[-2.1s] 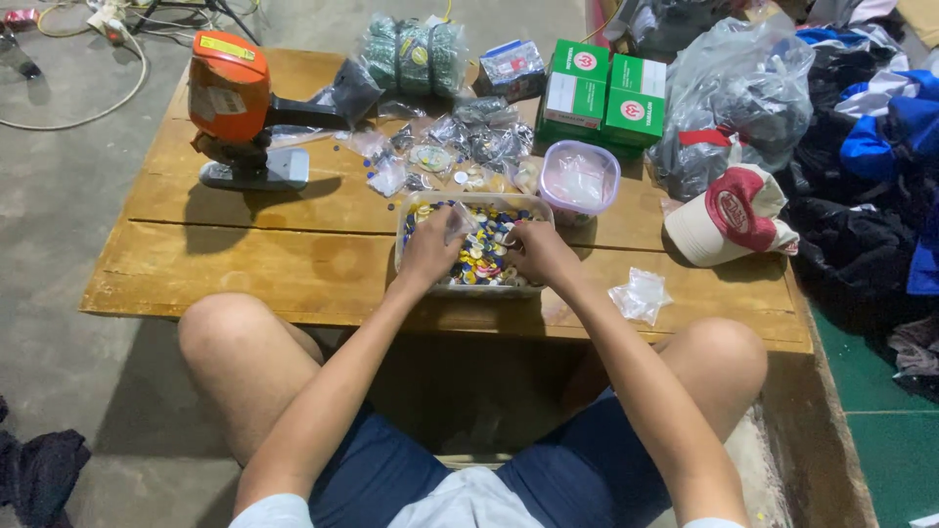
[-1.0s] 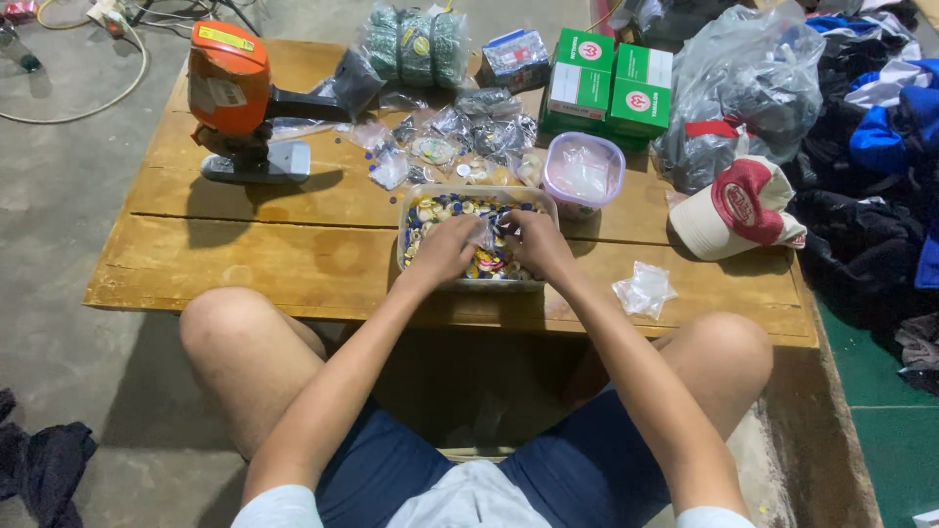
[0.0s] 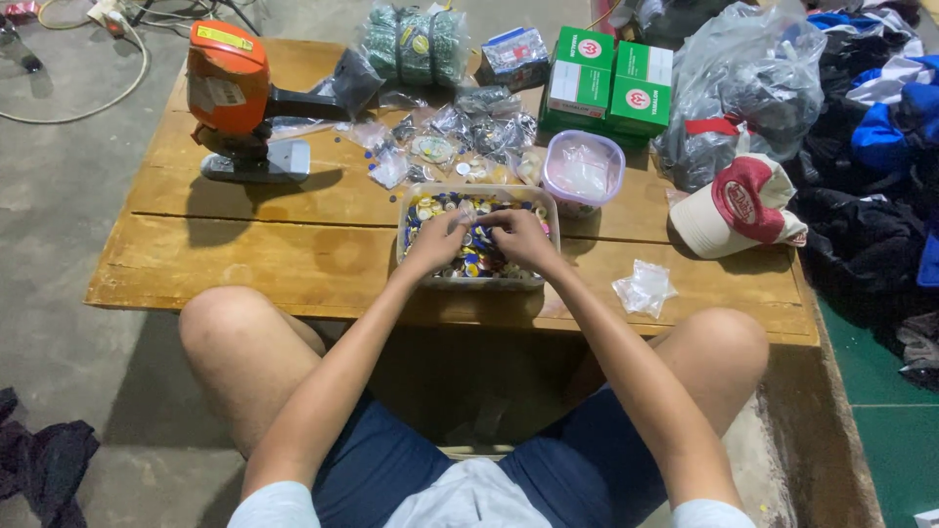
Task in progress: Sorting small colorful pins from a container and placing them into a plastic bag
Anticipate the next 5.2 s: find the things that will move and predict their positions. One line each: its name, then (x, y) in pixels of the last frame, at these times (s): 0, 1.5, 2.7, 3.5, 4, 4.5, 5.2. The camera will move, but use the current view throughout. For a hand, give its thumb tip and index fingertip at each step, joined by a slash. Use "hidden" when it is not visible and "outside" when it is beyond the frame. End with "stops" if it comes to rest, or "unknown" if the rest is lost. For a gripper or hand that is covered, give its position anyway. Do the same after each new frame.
small clear plastic bag: (465, 214) (473, 232) (477, 238) (470, 240) (473, 239) (455, 221) (464, 223)
left hand: (470, 224)/(474, 219) (473, 245)/(477, 231) (471, 250)/(474, 233) (466, 249)/(473, 235) (469, 251)/(473, 232) (460, 238)/(461, 214) (474, 242)/(472, 214)
right hand: (492, 234)/(473, 224) (489, 248)/(486, 238) (494, 252)/(489, 244) (485, 255)/(482, 247) (482, 249)/(477, 242) (478, 239)/(477, 231) (491, 213)/(493, 204)

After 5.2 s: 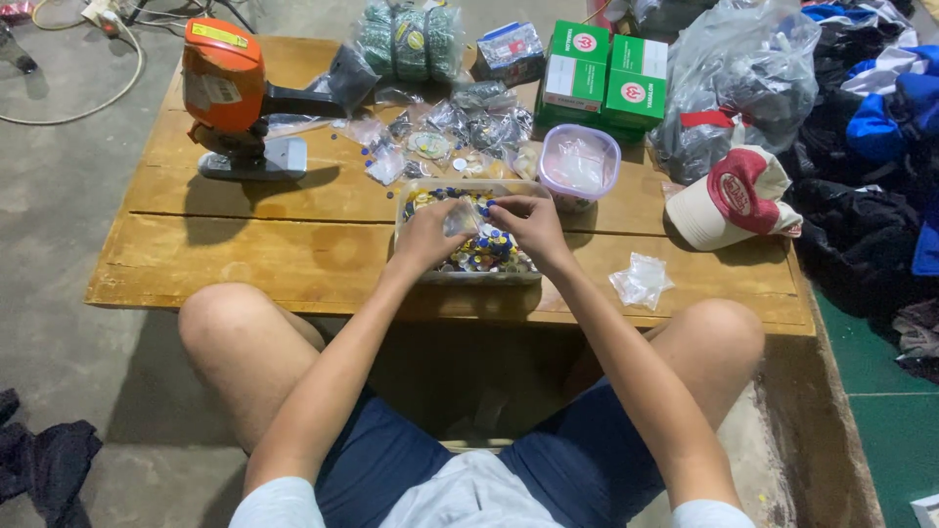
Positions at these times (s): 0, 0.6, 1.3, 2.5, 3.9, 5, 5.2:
left hand: (471, 237)/(468, 209) (469, 236)/(469, 204) (467, 240)/(470, 214) (462, 216)/(455, 214) (470, 226)/(459, 222) (478, 233)/(484, 212) (473, 207)/(476, 206)
right hand: (487, 208)/(489, 199) (482, 222)/(478, 212) (468, 225)/(461, 218) (494, 218)/(497, 213) (487, 224)/(485, 219) (490, 209)/(485, 197) (503, 211)/(499, 199)

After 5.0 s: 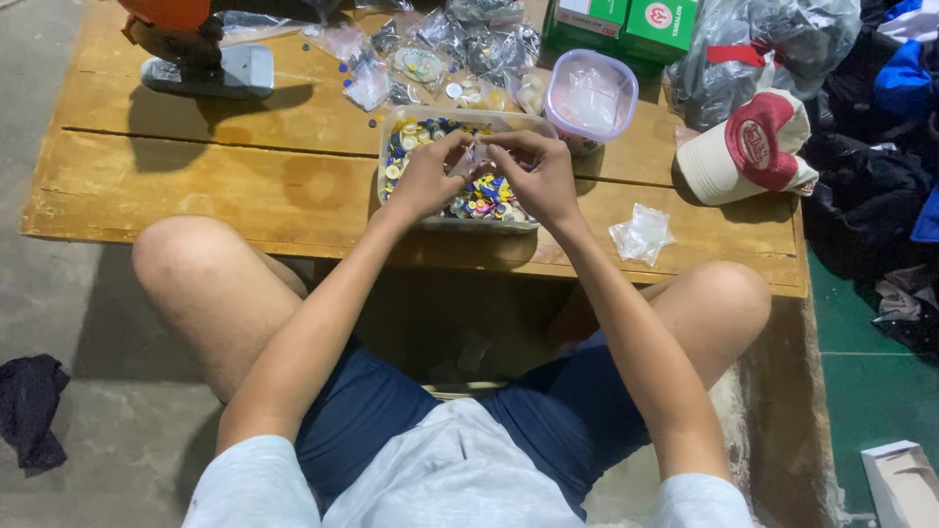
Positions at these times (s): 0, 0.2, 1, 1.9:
small clear plastic bag: (469, 158) (447, 145) (445, 167) (448, 159)
left hand: (473, 173)/(481, 148) (469, 142)/(472, 141) (456, 178)/(454, 167) (457, 169)/(457, 154)
right hand: (490, 145)/(484, 131) (503, 148)/(500, 134) (490, 180)/(489, 172) (491, 198)/(492, 180)

